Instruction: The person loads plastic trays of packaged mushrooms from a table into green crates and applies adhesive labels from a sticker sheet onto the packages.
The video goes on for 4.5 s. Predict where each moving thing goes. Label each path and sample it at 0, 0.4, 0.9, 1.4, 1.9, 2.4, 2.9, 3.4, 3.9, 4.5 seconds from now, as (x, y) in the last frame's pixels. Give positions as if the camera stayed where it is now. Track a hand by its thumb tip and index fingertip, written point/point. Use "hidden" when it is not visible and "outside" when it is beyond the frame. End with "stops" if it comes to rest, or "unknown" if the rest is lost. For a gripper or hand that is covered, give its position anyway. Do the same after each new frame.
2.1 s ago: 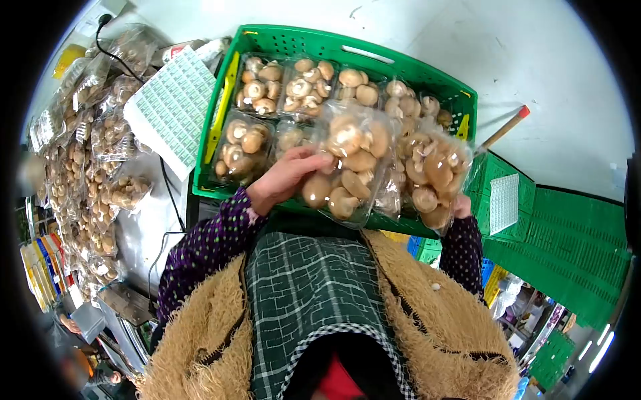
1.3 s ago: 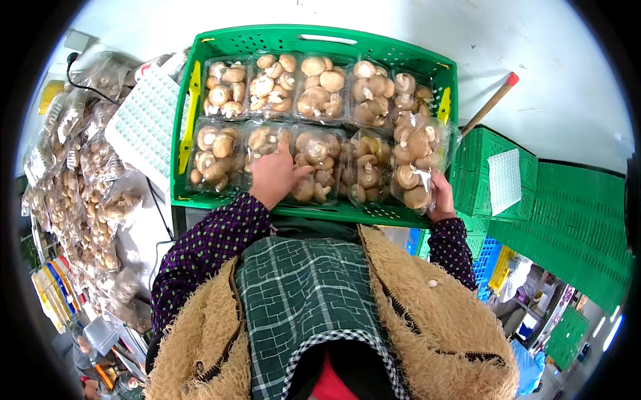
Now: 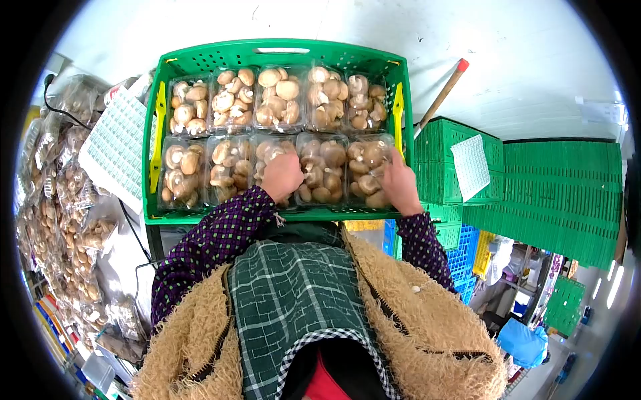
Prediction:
green and white sticker sheet: (116, 148) (116, 148) (116, 148) (116, 148) (116, 148) (116, 148) (114, 152) (89, 265) (124, 247) (137, 235)
left hand: (295, 170)/(290, 162) (296, 169)/(291, 162) (302, 154)/(293, 141) (281, 123)/(282, 99) (285, 121)/(285, 95) (134, 217)/(133, 219) (125, 204)/(131, 198) (44, 291)/(47, 285) (44, 270)/(48, 268) (68, 263)/(67, 256)
right hand: (386, 165)/(391, 149) (385, 160)/(392, 141) (315, 124)/(328, 89) (312, 115)/(312, 93) (318, 109)/(331, 83) (283, 121)/(285, 91) (270, 126)/(270, 96) (116, 184)/(66, 136) (146, 174)/(157, 165) (155, 152)/(166, 156)

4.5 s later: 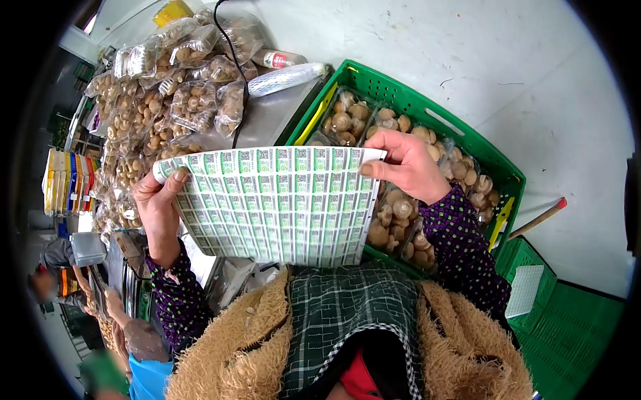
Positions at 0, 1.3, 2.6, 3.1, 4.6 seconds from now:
green and white sticker sheet: (277, 205) (255, 239) (253, 221) (263, 216) (313, 222)
left hand: (177, 172)/(180, 166) (207, 188)/(209, 193) (178, 193)/(180, 203) (186, 177)/(192, 183) (301, 170)/(300, 164)
right hand: (362, 161)/(362, 168) (324, 202)/(316, 194) (385, 171)/(393, 165) (434, 203)/(434, 189) (354, 184)/(362, 177)

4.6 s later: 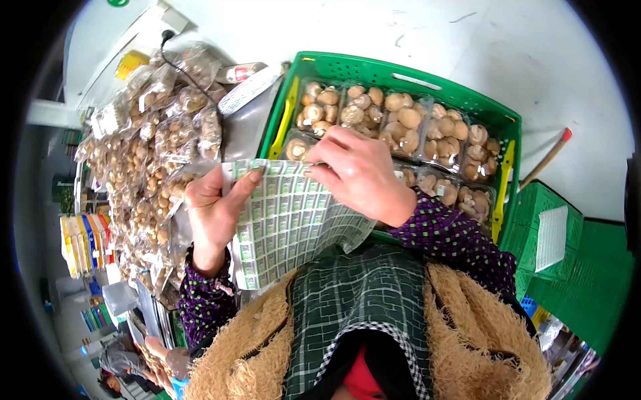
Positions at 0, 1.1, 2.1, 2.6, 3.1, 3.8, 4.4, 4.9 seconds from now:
green and white sticker sheet: (290, 218) (313, 223) (325, 210) (325, 203) (314, 199) (274, 210) (253, 180) (214, 131)
left hand: (255, 173)/(254, 168) (268, 157)/(271, 158) (247, 164)/(252, 163) (243, 168)/(247, 165) (244, 170)/(246, 170) (254, 169)/(249, 176) (183, 184)/(190, 183) (207, 171)/(210, 169)
right hand: (314, 171)/(318, 162) (341, 197)/(340, 186) (479, 193)/(484, 190) (489, 129)/(493, 119) (431, 104)/(425, 94) (280, 167)/(274, 152) (365, 95)/(369, 92) (322, 90)/(318, 75)

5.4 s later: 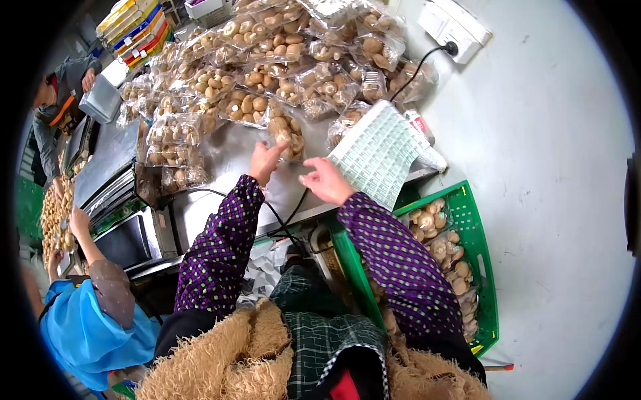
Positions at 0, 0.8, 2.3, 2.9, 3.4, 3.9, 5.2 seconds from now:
clear tray of mushrooms: (285, 132) (265, 136) (421, 240) (435, 218) (432, 215) (438, 215) (438, 215)
clear tray of mushrooms: (347, 127) (359, 114) (458, 268) (463, 254) (458, 254) (449, 251) hidden
clear tray of mushrooms: (246, 108) (246, 108) (246, 108) (246, 108) (246, 108) (246, 108) (270, 126)
left hand: (279, 142)/(266, 144) (246, 141)/(250, 149) (432, 229)/(423, 223) (444, 209)/(438, 204) (426, 229)/(453, 209) (429, 225)/(443, 198) (227, 177)/(227, 148)
right hand: (306, 176)/(313, 164) (328, 126)/(331, 116) (449, 295)/(453, 285) (456, 285)/(459, 279) (451, 280)/(455, 277) (446, 263)/(459, 265) (268, 138)/(288, 124)

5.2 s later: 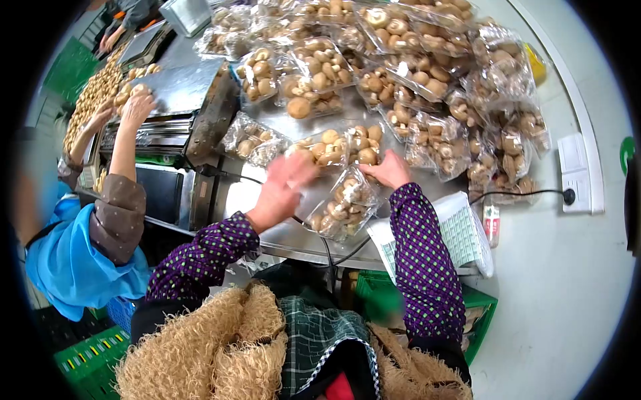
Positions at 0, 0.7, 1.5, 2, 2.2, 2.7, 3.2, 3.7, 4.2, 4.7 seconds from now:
clear tray of mushrooms: (320, 151) (322, 177) (292, 161) (241, 157) (249, 159) (283, 182) (243, 193) (320, 211) (444, 381) (435, 376)
clear tray of mushrooms: (365, 146) (413, 189) (382, 178) (337, 175) (316, 176) (358, 208) (328, 184) (423, 279) outside outside
clear tray of mushrooms: (345, 204) (345, 204) (345, 204) (345, 204) (345, 204) (316, 197) (288, 190) (395, 272) outside outside
left hand: (300, 196)/(317, 171) (322, 177)/(302, 156) (298, 168)/(275, 145) (246, 168)/(221, 153) (254, 164)/(229, 152) (287, 179)/(256, 165) (239, 188)/(218, 186) (307, 204)/(316, 193) (449, 381)/(453, 372) (439, 379)/(442, 360)
right hand: (360, 167)/(386, 158) (401, 217)/(407, 197) (380, 194)/(372, 183) (338, 192)/(330, 185) (326, 194)/(318, 184) (369, 231)/(358, 215) (340, 195)/(328, 185) (424, 321)/(418, 309) outside outside

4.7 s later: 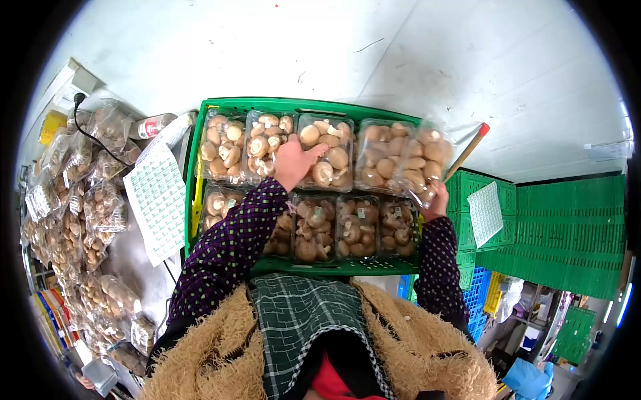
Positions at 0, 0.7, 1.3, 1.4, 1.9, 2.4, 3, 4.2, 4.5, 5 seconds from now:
clear tray of mushrooms: (424, 165) (416, 153) (413, 153) (410, 155) (410, 155) hidden hidden (397, 167) stops
clear tray of mushrooms: (382, 157) (367, 157) stops
clear tray of mushrooms: hidden hidden hidden hidden hidden hidden (117, 284) (220, 229) (213, 224) (212, 225)
clear tray of mushrooms: (141, 331) (141, 331) (141, 331) (141, 331) (141, 331) (141, 331) (141, 331) (141, 331) (144, 298) (151, 301)
left hand: (324, 148)/(297, 149) (359, 189)/(362, 151) (344, 187)/(346, 158) (342, 189)/(346, 160) (343, 188)/(344, 159) (335, 188)/(343, 151) (134, 285)/(122, 299) (150, 306)/(124, 294) (146, 303)/(129, 296) (153, 323)/(141, 291)
right hand: (434, 182)/(426, 172) (426, 171)/(420, 158) (425, 156)/(424, 160) (421, 155)/(421, 169) (409, 151)/(416, 150) (386, 148)/(388, 132) (133, 278)/(124, 263) (219, 232)/(236, 199) (218, 230)/(237, 200) (227, 233)/(247, 210)

